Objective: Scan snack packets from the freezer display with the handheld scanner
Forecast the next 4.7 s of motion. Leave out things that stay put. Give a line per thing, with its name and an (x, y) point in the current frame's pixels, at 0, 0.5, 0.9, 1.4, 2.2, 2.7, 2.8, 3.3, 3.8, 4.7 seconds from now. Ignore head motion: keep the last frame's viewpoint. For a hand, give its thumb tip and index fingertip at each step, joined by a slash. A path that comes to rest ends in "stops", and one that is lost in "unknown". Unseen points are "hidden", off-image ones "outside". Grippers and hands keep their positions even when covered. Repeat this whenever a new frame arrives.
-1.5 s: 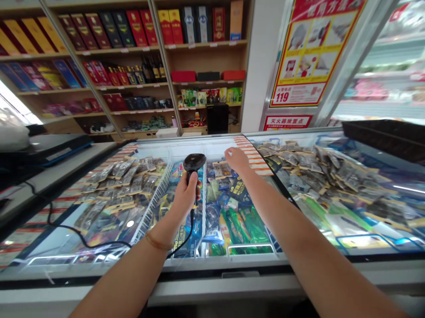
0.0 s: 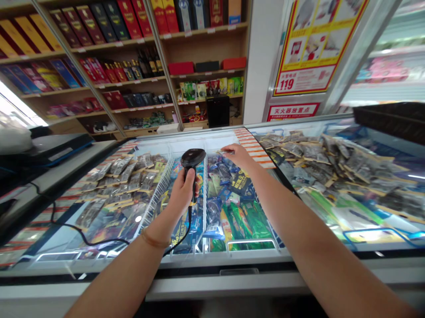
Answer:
black handheld barcode scanner: (192, 162) (194, 162) (204, 164) (209, 166) (137, 148) (63, 165) (82, 160) (185, 154) (186, 161) (193, 164)
small clear snack packet with tan edges: (226, 151) (225, 149) (224, 148) (223, 148) (194, 149) (145, 160) (150, 161) hidden hidden hidden
left hand: (196, 167)/(194, 176) (198, 168)/(195, 178) (206, 173)/(203, 181) (212, 177)/(207, 185) (140, 147)/(144, 163) (62, 164)/(79, 177) (82, 160)/(98, 174) (187, 156)/(190, 169) (187, 166)/(190, 178) (196, 170)/(194, 180)
right hand: (224, 154)/(221, 150) (227, 153)/(225, 151) (224, 147)/(223, 148) (223, 146)/(223, 149) (192, 147)/(198, 150) (144, 160)/(148, 160) (155, 155)/(157, 154) (250, 146)/(249, 142) unknown

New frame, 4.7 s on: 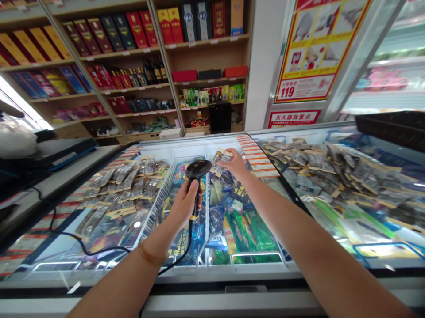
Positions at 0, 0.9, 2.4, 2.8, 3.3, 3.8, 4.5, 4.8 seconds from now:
black handheld barcode scanner: (197, 171) (209, 176) (63, 181) (127, 170) (211, 169) (205, 171) (205, 173) (214, 177)
small clear snack packet with tan edges: (221, 161) (222, 155) (143, 164) hidden hidden hidden hidden hidden
small clear snack packet with tan edges: hidden hidden hidden hidden hidden (244, 160) (230, 164) (231, 155)
left hand: (201, 178)/(198, 187) (210, 185)/(206, 194) (60, 182)/(82, 194) (127, 173)/(141, 185) (215, 174)/(212, 185) (209, 178)/(207, 189) (210, 180)/(207, 188) (217, 185)/(212, 194)
right hand: (215, 166)/(222, 155) (221, 151)/(223, 159) (142, 161)/(144, 163) (185, 156)/(184, 155) (270, 156)/(269, 152) (252, 166)/(250, 163) (227, 172)/(234, 160) (228, 164)/(234, 153)

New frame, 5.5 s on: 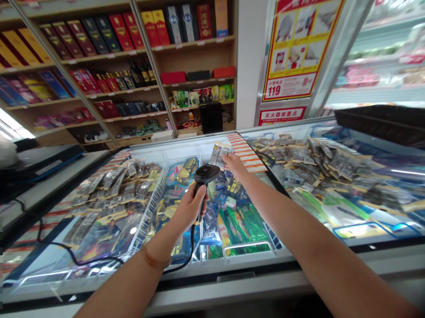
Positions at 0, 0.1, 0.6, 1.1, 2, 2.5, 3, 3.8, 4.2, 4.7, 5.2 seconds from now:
black handheld barcode scanner: (206, 177) (206, 177) (203, 176) (103, 171) (124, 179) (199, 171) (195, 172) (202, 175) (204, 176) (212, 178) (189, 173)
small clear snack packet with tan edges: (219, 155) (219, 156) (219, 156) (169, 173) hidden hidden hidden hidden hidden hidden hidden
left hand: (208, 185)/(204, 193) (209, 185)/(205, 194) (206, 183)/(202, 193) (105, 173)/(117, 187) (125, 183)/(138, 193) (202, 177)/(203, 188) (198, 180)/(199, 189) (204, 184)/(202, 193) (206, 185)/(203, 195) (214, 190)/(209, 199) (194, 178)/(193, 189)
right hand: (219, 153)/(218, 158) (219, 152)/(218, 158) (219, 152)/(219, 160) (168, 169)/(177, 173) (179, 172)/(177, 169) (269, 153)/(267, 149) unknown

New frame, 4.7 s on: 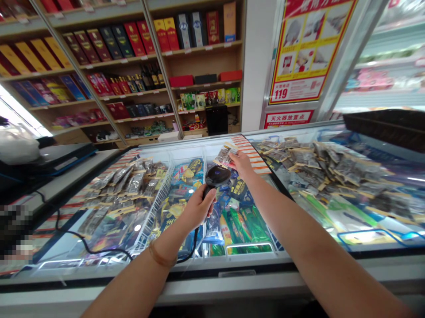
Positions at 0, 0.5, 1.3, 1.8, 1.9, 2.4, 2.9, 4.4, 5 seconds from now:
black handheld barcode scanner: (216, 178) (195, 171) (41, 201) (145, 176) (170, 169) (205, 169) (203, 169) (231, 176) (230, 177)
small clear snack packet with tan edges: (226, 155) (222, 159) (116, 185) hidden hidden hidden hidden hidden hidden
left hand: (218, 188)/(212, 197) (199, 177)/(198, 187) (33, 206)/(71, 212) (143, 179)/(157, 189) (170, 171)/(179, 182) (209, 173)/(210, 185) (206, 174)/(208, 185) (231, 187)/(226, 197) (232, 187)/(227, 196)
right hand: (227, 153)/(230, 153) (220, 154)/(227, 157) (115, 180)/(118, 178) (196, 164)/(193, 164) (218, 161)/(215, 161) (264, 163)/(270, 159) (260, 160)/(270, 159) (238, 151)/(239, 152) (238, 151)/(238, 152)

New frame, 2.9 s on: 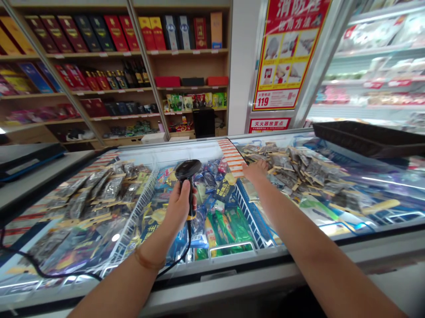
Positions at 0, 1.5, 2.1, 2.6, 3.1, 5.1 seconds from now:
black handheld barcode scanner: (187, 173) (215, 180) (214, 181) (208, 179) (211, 179) (92, 173)
left hand: (190, 178)/(192, 189) (215, 190)/(210, 200) (216, 191)/(211, 199) (212, 190)/(207, 196) (212, 190)/(208, 196) (92, 177)/(109, 189)
right hand: (244, 163)/(253, 162) (223, 155)/(224, 155) (223, 155)/(223, 155) (222, 157)/(223, 157) (223, 156)/(223, 157) (137, 161)/(136, 164)

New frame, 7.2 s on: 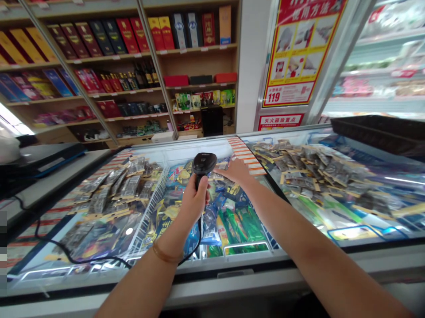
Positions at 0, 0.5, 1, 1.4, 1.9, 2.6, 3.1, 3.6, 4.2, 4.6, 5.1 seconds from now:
black handheld barcode scanner: (203, 167) (204, 168) (210, 170) (218, 174) (218, 174) (128, 160) (110, 169) (146, 162) (203, 167) (205, 169) (210, 172)
small clear snack packet with tan edges: (222, 166) (215, 171) (229, 159) (228, 156) (228, 156) (168, 164) hidden hidden hidden hidden hidden
left hand: (210, 175)/(205, 183) (211, 175)/(206, 183) (214, 177)/(210, 185) (220, 184)/(214, 192) (222, 184)/(215, 193) (129, 161)/(141, 175) (109, 171)/(122, 183) (145, 164)/(155, 176) (208, 171)/(204, 180) (210, 176)/(206, 185) (215, 178)/(210, 186)
right hand: (215, 168)/(229, 167) (214, 165)/(216, 164) (230, 152)/(229, 155) (229, 150)/(229, 150) (231, 149)/(230, 152) (160, 149)/(167, 155) unknown

